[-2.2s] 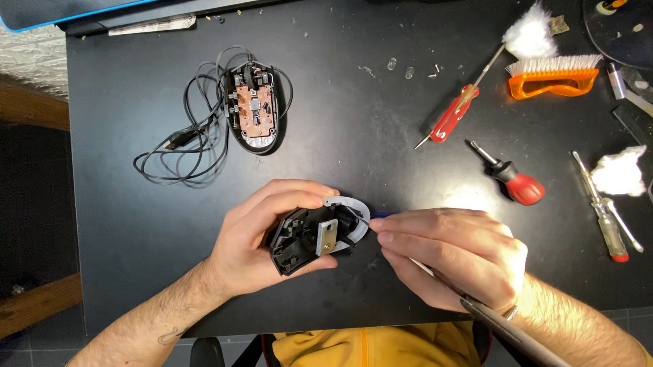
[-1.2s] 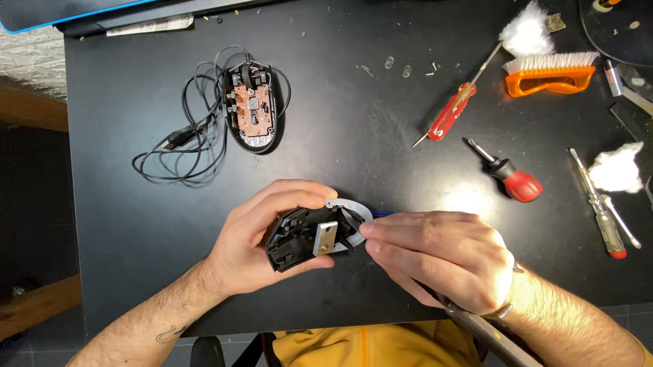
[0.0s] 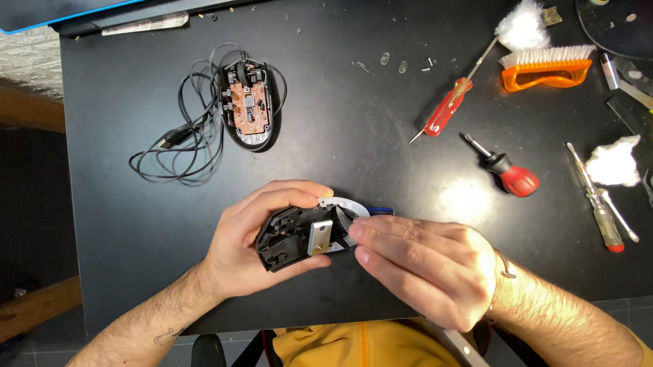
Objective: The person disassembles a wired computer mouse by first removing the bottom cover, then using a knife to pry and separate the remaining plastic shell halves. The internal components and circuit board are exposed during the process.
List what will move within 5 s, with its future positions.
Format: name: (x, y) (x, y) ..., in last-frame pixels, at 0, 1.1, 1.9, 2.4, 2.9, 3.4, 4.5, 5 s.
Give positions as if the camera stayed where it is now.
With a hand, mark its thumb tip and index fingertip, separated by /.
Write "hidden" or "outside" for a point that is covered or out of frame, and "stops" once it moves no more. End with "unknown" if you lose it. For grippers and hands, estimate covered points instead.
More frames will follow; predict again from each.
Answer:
black mouse top shell with white rim: (310, 233) (304, 223) (308, 235) (312, 224) (310, 210) (309, 210) (313, 216) (305, 214)
wooden-handled knife: (447, 332) (453, 246) (458, 254) (453, 253) (478, 256) (484, 275) (498, 243) (505, 242)
left hand: (330, 263)/(312, 204) (327, 263)/(288, 200) (331, 271)/(296, 209) (310, 265)/(336, 191) (296, 218)/(331, 175) (294, 213)/(331, 174) (301, 214)/(334, 186) (309, 224)/(329, 190)
right hand: (386, 272)/(367, 254) (386, 204)/(360, 202) (368, 221)/(352, 211) (368, 212)/(353, 205) (407, 197)/(395, 177) (390, 221)/(384, 213) (398, 213)/(400, 220) (394, 217)/(393, 221)

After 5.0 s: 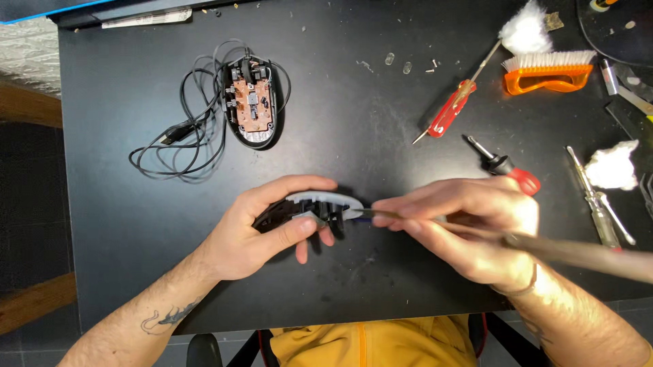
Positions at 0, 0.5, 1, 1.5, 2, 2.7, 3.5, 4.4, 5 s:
black mouse top shell with white rim: (309, 210) (315, 211) (320, 220) (321, 228) (319, 237) (322, 241) (319, 241) (310, 233) (308, 224)
wooden-handled knife: (512, 242) (469, 281) (437, 269) (398, 293) (380, 305) (384, 306) (374, 304) (415, 286) (452, 299)
left hand: (314, 220)/(334, 187) (294, 218)/(324, 160) (304, 222)/(337, 172) (331, 240)/(340, 203) (327, 241)/(344, 226) (326, 248)/(342, 221) (331, 252)/(345, 208) (294, 195)/(343, 181) (288, 184)/(339, 177)
right hand: (401, 214)/(400, 219) (394, 211)/(395, 215) (394, 198)/(383, 195) (350, 240)/(351, 215) (342, 251)/(342, 222) (344, 255)/(340, 223) (351, 242)/(345, 217) (367, 212)/(364, 199) (424, 263)/(358, 200)

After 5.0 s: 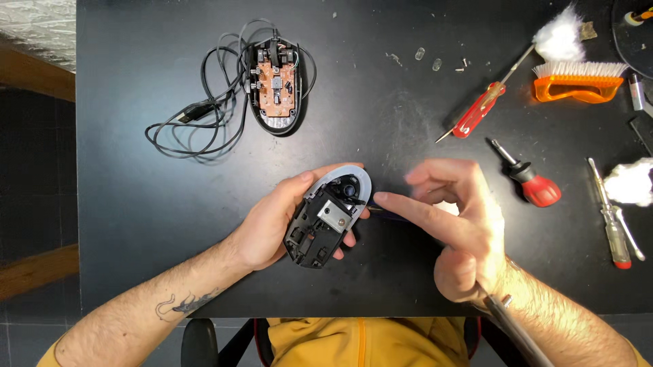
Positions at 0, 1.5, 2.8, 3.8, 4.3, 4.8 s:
black mouse top shell with white rim: (329, 216) (324, 182) (323, 190) (328, 188) stops
wooden-handled knife: (488, 301) (430, 201) (428, 209) (417, 210) (420, 210) (423, 209)
left hand: (313, 174)/(363, 171) (331, 192)/(337, 155) (333, 196)/(348, 166) stops
right hand: (466, 262)/(386, 195) (418, 187)/(410, 180) (413, 200)/(371, 187) (404, 200)/(365, 182) (401, 200)/(367, 183) (403, 204)/(371, 184)

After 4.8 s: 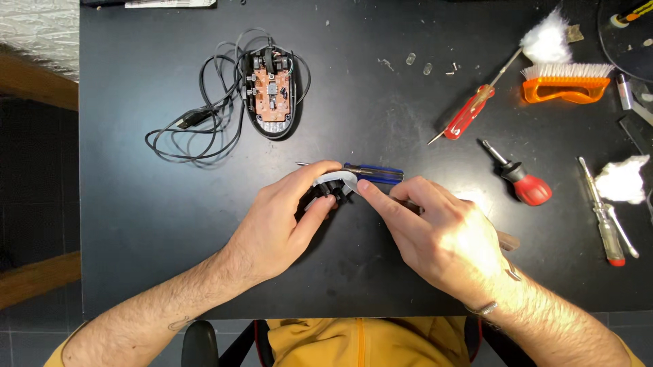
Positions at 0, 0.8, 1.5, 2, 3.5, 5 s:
black mouse top shell with white rim: (325, 191) (340, 196) (337, 191) (339, 192) (327, 188) (330, 192)
wooden-handled knife: (416, 209) (436, 214) (425, 209) (426, 213) (421, 207) (418, 214)
left hand: (328, 199)/(338, 168) (326, 206)/(348, 178) (325, 203)/(346, 177) (322, 203)/(344, 174) stops

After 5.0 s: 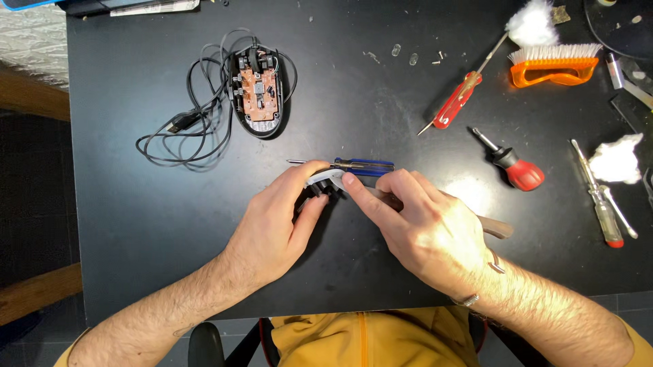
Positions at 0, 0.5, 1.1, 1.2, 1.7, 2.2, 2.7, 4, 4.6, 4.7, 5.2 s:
black mouse top shell with white rim: (319, 187) (318, 190) (314, 205) (314, 205) (320, 213) (325, 211) (335, 230) (345, 233) (336, 225) stops
wooden-handled knife: (408, 204) (409, 204) (408, 203) (408, 203) (409, 200) (407, 223) (417, 251) (401, 243) (395, 240) stops
left hand: (321, 199)/(328, 166) (321, 197)/(330, 169) (324, 197)/(335, 174) (324, 197)/(335, 174) (326, 200)/(328, 180) (336, 219)/(335, 195) (345, 250)/(361, 196) (342, 245)/(370, 207) (341, 232)/(360, 192) (341, 235)/(359, 195) (345, 237)/(362, 193)
right hand: (392, 193)/(348, 178) (395, 191)/(348, 178) (397, 190)/(348, 178) (395, 192)/(347, 178) (370, 196)/(363, 163) (361, 208)/(373, 197) (370, 210)/(375, 204) (372, 230)/(387, 220) (387, 212)/(371, 225) (372, 218)/(366, 225) (379, 217)/(367, 226)

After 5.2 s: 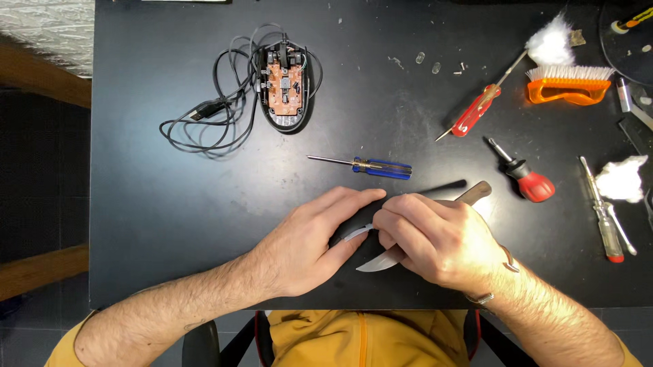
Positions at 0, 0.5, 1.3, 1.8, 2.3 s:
black mouse top shell with white rim: (355, 224) (355, 225) (341, 203) (332, 189) (324, 203)
wooden-handled knife: (410, 242) (412, 242) (439, 214) (437, 191) (461, 169)
blue-handled screwdriver: (361, 165) (361, 165) (361, 165) (361, 165) (385, 145)
left hand: (363, 234)/(382, 192) (353, 257)/(382, 192) (349, 216)/(370, 171) (341, 196)/(353, 175) (339, 207)/(342, 122)
right hand: (398, 216)/(386, 224) (389, 225)/(378, 218) (413, 182)/(413, 179) (393, 193)/(406, 157) (411, 168)/(429, 146)

